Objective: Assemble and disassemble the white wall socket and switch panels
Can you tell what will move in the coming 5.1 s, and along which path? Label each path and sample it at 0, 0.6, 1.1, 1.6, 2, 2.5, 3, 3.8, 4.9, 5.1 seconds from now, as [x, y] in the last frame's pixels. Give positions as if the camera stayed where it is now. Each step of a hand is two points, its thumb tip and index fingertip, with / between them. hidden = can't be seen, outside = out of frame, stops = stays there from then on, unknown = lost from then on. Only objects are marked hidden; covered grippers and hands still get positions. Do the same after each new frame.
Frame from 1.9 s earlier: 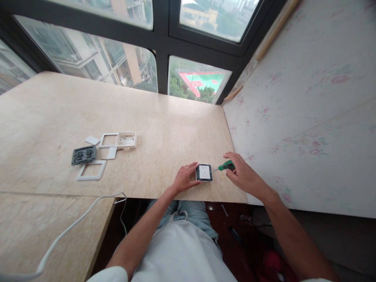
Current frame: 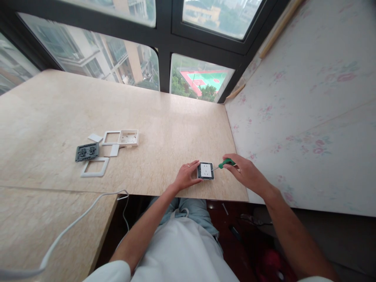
green-handled screwdriver: [224, 164] [226, 165] [227, 164] [226, 165] [226, 163] [226, 164] [225, 160] [217, 163] stops
right hand: [224, 164]/[223, 160] [229, 166]/[224, 160] [224, 162]/[233, 162] [230, 167]/[226, 162] [224, 163]/[231, 163] [223, 163]/[231, 164] [228, 165]/[232, 157] [218, 166]/[219, 158] [217, 166]/[217, 158] [214, 166]/[214, 158]

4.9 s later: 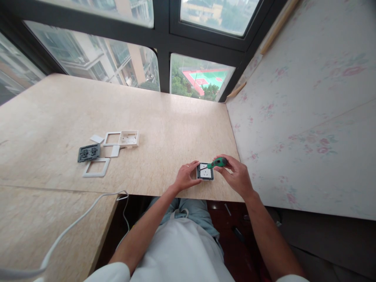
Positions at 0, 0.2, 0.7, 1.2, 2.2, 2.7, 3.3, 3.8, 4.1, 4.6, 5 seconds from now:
green-handled screwdriver: [213, 164] [212, 164] [205, 163] [211, 162] [209, 162] [209, 162] [209, 164] [209, 164] [211, 162] [209, 159] [211, 163]
right hand: [215, 166]/[216, 158] [212, 167]/[213, 158] [204, 164]/[199, 155] [211, 161]/[210, 157] [211, 162]/[205, 153] [211, 163]/[205, 149] [211, 158]/[210, 158] [206, 157]/[209, 159] [215, 163]/[207, 154] [207, 160]/[204, 154] [207, 157]/[212, 157]

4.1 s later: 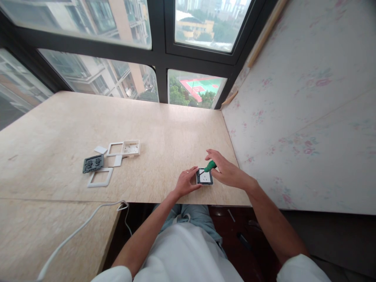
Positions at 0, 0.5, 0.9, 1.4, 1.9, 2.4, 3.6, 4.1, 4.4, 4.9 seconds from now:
right hand: [213, 168]/[204, 160] [204, 166]/[201, 160] [204, 163]/[209, 162] [210, 167]/[205, 161] [210, 170]/[203, 161] [204, 166]/[203, 159] [205, 168]/[201, 159] [204, 168]/[201, 159] [205, 170]/[202, 161] [207, 170]/[201, 162]

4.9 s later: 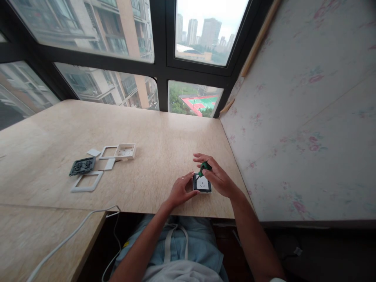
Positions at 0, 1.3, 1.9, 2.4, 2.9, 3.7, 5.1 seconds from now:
green-handled screwdriver: [203, 169] [201, 167] [205, 167] [202, 169] [204, 168] [218, 169] [216, 170]
right hand: [203, 170]/[196, 161] [203, 166]/[197, 153] [199, 165]/[202, 159] [207, 169]/[201, 155] [201, 167]/[204, 156] [229, 163]/[233, 158] [227, 170]/[229, 172]

